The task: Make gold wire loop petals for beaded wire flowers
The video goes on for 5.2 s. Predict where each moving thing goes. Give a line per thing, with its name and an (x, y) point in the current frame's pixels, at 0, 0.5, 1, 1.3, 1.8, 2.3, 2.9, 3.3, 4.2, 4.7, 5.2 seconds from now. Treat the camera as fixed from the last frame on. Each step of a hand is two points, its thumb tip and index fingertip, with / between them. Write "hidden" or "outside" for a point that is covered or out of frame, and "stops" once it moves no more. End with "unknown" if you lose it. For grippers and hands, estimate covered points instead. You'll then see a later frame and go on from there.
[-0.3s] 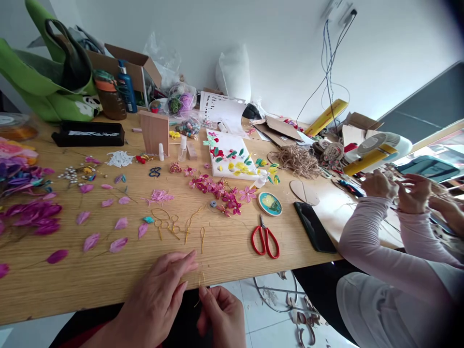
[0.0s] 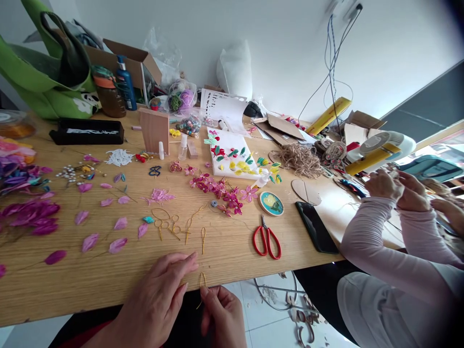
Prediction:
left hand: (181, 281)/(196, 256) (183, 281)/(198, 257) (179, 285)/(204, 266) (178, 292)/(208, 279) (179, 290)/(210, 280) (178, 288)/(211, 279) (191, 290)/(212, 280) (198, 292)/(213, 279) (201, 295)/(211, 282) (202, 294)/(212, 281) (197, 289)/(209, 280)
right hand: (204, 283)/(203, 306) (205, 283)/(204, 306) (205, 282)/(204, 306) (206, 284)/(200, 306) (213, 288)/(199, 302) (208, 291)/(206, 297) (214, 294)/(203, 294) (213, 295)/(202, 294) (211, 291)/(202, 296) (210, 287)/(200, 303) (210, 290)/(199, 307)

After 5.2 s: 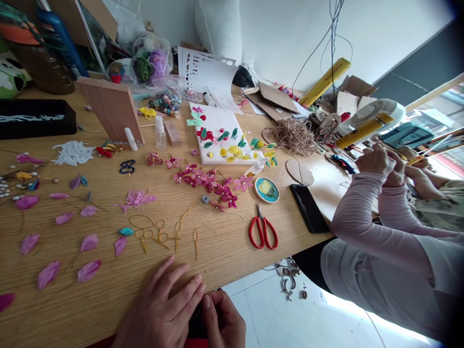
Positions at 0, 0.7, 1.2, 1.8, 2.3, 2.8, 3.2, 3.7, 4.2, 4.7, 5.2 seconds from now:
left hand: (193, 306)/(206, 289) (200, 308)/(203, 297) (197, 305)/(198, 314) (193, 306)/(195, 318) (193, 303)/(194, 317) (189, 307)/(193, 305) (183, 302)/(197, 291) (177, 304)/(204, 280) (181, 306)/(207, 289) (179, 306)/(207, 285) (176, 300)/(190, 265)

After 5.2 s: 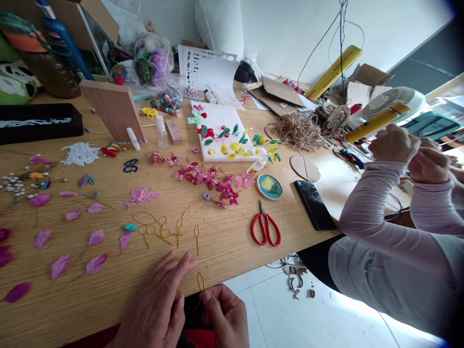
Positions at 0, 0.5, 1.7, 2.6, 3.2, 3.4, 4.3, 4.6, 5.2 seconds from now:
narrow gold wire loop: (201, 282) (201, 283) (158, 338) outside outside outside (140, 341) (149, 332) (145, 336)
left hand: (178, 293)/(190, 260) (178, 292)/(197, 260) (151, 343)/outside outside/(136, 342) outside outside outside/(141, 332) (141, 333)/(144, 345) (143, 346)/(141, 333)
right hand: (206, 287)/(202, 308) (206, 287)/(203, 306) (166, 339)/outside outside outside outside outside/(149, 343) outside outside/(153, 347)

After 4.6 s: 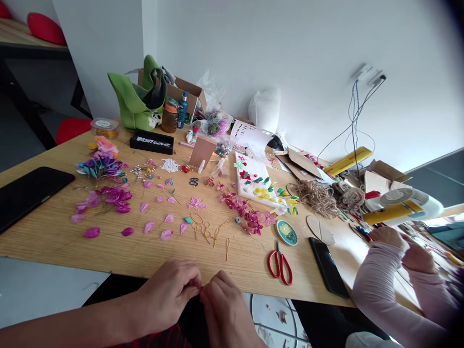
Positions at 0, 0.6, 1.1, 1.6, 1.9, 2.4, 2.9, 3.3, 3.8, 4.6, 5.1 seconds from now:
narrow gold wire loop: (201, 288) (202, 286) (201, 287) (202, 292) (200, 289) (201, 298) (198, 306) (204, 289) (223, 224) (210, 195) (209, 197)
left hand: (193, 288)/(194, 297) (206, 286)/(196, 287) (206, 289)/(194, 289) (200, 293)/(194, 298) (205, 293)/(193, 292) (199, 296)/(193, 298) (198, 304)/(192, 303) (204, 288)/(196, 290) (223, 223)/(216, 227) (204, 195)/(209, 198) (210, 195)/(207, 202)
right hand: (204, 292)/(201, 310) (206, 286)/(198, 303) (203, 297)/(198, 302) (207, 286)/(197, 309) (197, 306)/(199, 300) (210, 284)/(199, 325) (204, 305)/(204, 326) (214, 280)/(207, 301) (232, 225)/(226, 229) (214, 193)/(211, 199) (212, 194)/(211, 201)

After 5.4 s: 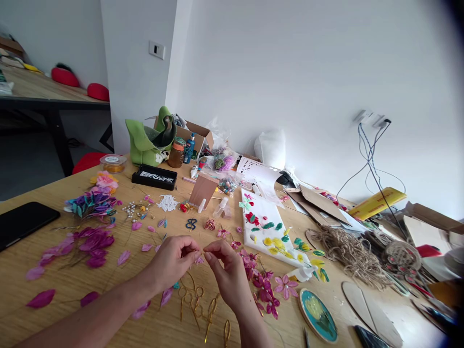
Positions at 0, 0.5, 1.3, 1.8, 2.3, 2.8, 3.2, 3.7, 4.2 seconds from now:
right hand: (206, 252)/(204, 256) (208, 258)/(202, 266) (211, 255)/(203, 262) (215, 244)/(208, 253) (206, 251)/(206, 265) (207, 248)/(203, 263) (203, 258)/(203, 274) (202, 254)/(203, 270) (203, 252)/(198, 265)

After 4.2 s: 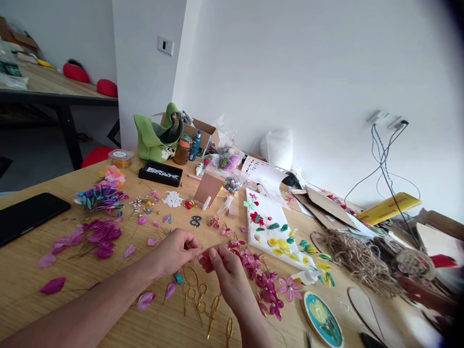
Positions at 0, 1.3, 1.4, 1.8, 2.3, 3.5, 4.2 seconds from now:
narrow gold wire loop: (204, 250) (204, 253) (205, 251) (208, 252) outside hidden hidden
wide gold wire loop: (191, 276) (191, 276) (191, 276) (191, 276) (191, 276) hidden (213, 257)
left hand: (208, 252)/(199, 256) (210, 245)/(203, 253) (210, 244)/(202, 252) (213, 247)/(203, 253) (212, 242)/(204, 247) (202, 233)/(201, 230) (214, 253)/(206, 255)
right hand: (208, 249)/(203, 261) (207, 252)/(205, 266) (208, 251)/(205, 264) (214, 254)/(210, 259) outside (195, 273)/(191, 269) (220, 267)/(219, 267)

